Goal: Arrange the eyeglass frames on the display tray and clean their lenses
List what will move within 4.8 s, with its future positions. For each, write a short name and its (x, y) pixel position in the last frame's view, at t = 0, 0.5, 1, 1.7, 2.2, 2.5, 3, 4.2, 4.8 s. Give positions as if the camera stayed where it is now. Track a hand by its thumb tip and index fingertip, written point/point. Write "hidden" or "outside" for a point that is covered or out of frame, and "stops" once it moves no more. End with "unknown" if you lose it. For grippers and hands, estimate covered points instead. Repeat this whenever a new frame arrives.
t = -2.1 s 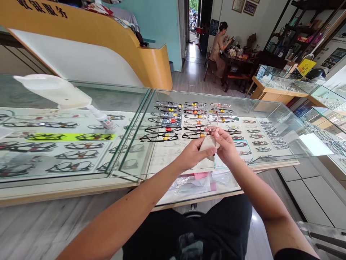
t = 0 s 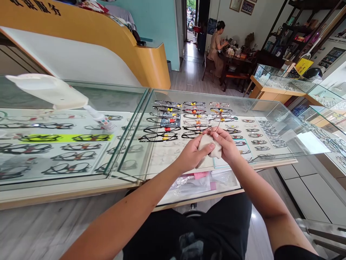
clear-framed eyeglasses: (214, 133) (214, 134) (213, 134) (215, 141) (210, 141) (209, 142) (208, 139) (229, 126) (232, 122)
beige cleaning cloth: (209, 147) (209, 147) (208, 148) (205, 146) (200, 141) (196, 136) (196, 135) (210, 132) (218, 130)
right hand: (213, 133)/(211, 133) (214, 133)/(212, 133) (213, 134)/(211, 137) (217, 132)/(215, 137) (211, 137)/(212, 142) (205, 142)/(209, 144) (207, 138)/(210, 142) (229, 124)/(229, 130) (236, 120)/(233, 126)

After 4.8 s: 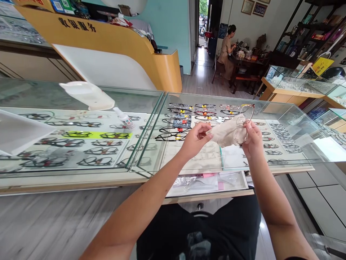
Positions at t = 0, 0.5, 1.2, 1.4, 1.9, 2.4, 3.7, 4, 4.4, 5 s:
beige cleaning cloth: (228, 132) (228, 132) (228, 132) (228, 132) (228, 132) (227, 133) (225, 133) (225, 134) (225, 134) (221, 132)
left hand: (216, 135)/(210, 130) (216, 135)/(211, 132) (217, 135)/(209, 134) (215, 134)/(208, 134) (215, 134)/(208, 135) (215, 135)/(207, 137) (213, 136)/(206, 135) (215, 139)/(207, 138) (216, 141)/(208, 135) (208, 127)/(203, 129)

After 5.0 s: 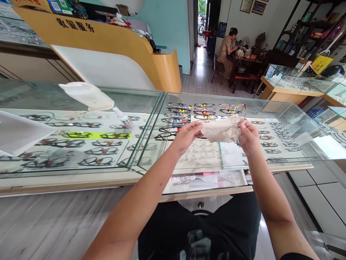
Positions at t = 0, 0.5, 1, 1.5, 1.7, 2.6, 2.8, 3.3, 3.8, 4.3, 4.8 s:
clear-framed eyeglasses: (237, 125) (237, 126) (226, 122) (226, 77) (219, 67) (212, 60) (212, 57) (216, 58) (212, 57) (212, 63) (212, 65)
beige cleaning cloth: (220, 131) (220, 131) (212, 130) (208, 82) (205, 62) (203, 50) (205, 48) (210, 57) (207, 59) (214, 49) (202, 60)
left hand: (207, 126)/(203, 128) (206, 125)/(202, 127) (208, 123)/(203, 126) (203, 49)/(197, 63) (198, 19)/(192, 40) (221, 44)/(196, 37) (221, 45)/(192, 44) (217, 38)/(200, 49) (218, 51)/(210, 64) (213, 50)/(208, 50) (213, 60)/(199, 55)
right hand: (241, 124)/(240, 128) (240, 123)/(239, 129) (227, 117)/(227, 124) (223, 74)/(224, 87) (212, 55)/(214, 74) (210, 56)/(213, 77) (212, 56)/(213, 76) (215, 54)/(219, 77) (211, 62)/(217, 78) (213, 61)/(212, 78) (214, 63)/(211, 81)

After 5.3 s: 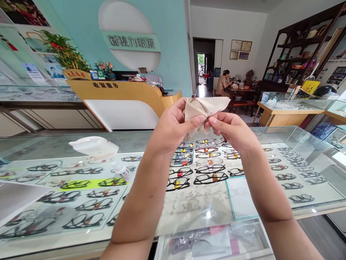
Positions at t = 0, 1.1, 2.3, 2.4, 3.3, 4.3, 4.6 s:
clear-framed eyeglasses: (207, 119) (208, 119) (212, 120) (212, 121) (213, 124) (215, 122) (212, 122)
beige cleaning cloth: (202, 111) (201, 111) (203, 116) (204, 115) (205, 118) (207, 115) (204, 113)
left hand: (209, 116)/(200, 106) (211, 117)/(200, 106) (207, 114)/(204, 115) (214, 119)/(207, 112) (218, 123)/(211, 117) (216, 123)/(212, 113) (216, 111)/(208, 113)
right hand: (207, 117)/(207, 127) (205, 119)/(207, 127) (213, 117)/(212, 127) (210, 118)/(210, 128) (211, 120)/(212, 132) (213, 122)/(213, 130) (210, 120)/(210, 131)

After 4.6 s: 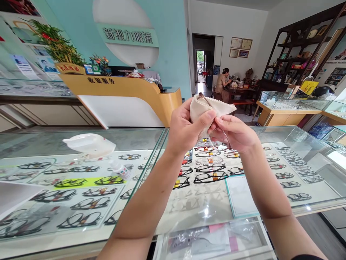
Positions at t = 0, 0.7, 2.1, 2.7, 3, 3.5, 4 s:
clear-framed eyeglasses: (215, 121) (227, 110) (220, 103) (218, 90) (217, 91) (215, 97) (218, 103)
beige cleaning cloth: (207, 111) (199, 113) (184, 118) (186, 116) (187, 115) (188, 117) (192, 119)
left hand: (220, 110)/(210, 111) (189, 90)/(200, 103) (210, 115)/(189, 83) (210, 103)/(183, 81) (203, 101)/(180, 83) (207, 103)/(187, 87) (208, 109)/(192, 99)
right hand: (213, 119)/(212, 130) (226, 104)/(226, 119) (229, 125)/(242, 91) (238, 106)/(254, 80) (241, 103)/(248, 79) (234, 108)/(239, 95) (232, 112)/(239, 102)

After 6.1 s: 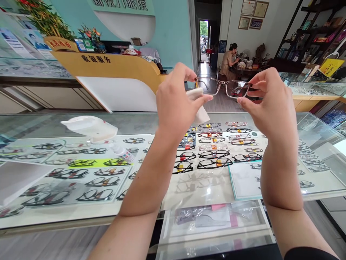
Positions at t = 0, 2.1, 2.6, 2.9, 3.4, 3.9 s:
clear-framed eyeglasses: (223, 87) (223, 80) (220, 79) (224, 82) (230, 77) (227, 77)
beige cleaning cloth: (198, 105) (201, 106) (198, 107) (203, 106) (207, 106) (207, 105)
left hand: (217, 96)/(197, 81) (214, 90)/(194, 75) (208, 89)/(193, 77) (219, 90)/(199, 75) (220, 82)/(201, 66) (219, 87)/(199, 63)
right hand: (236, 97)/(246, 83) (261, 64)/(242, 88) (263, 66)/(241, 86) unknown

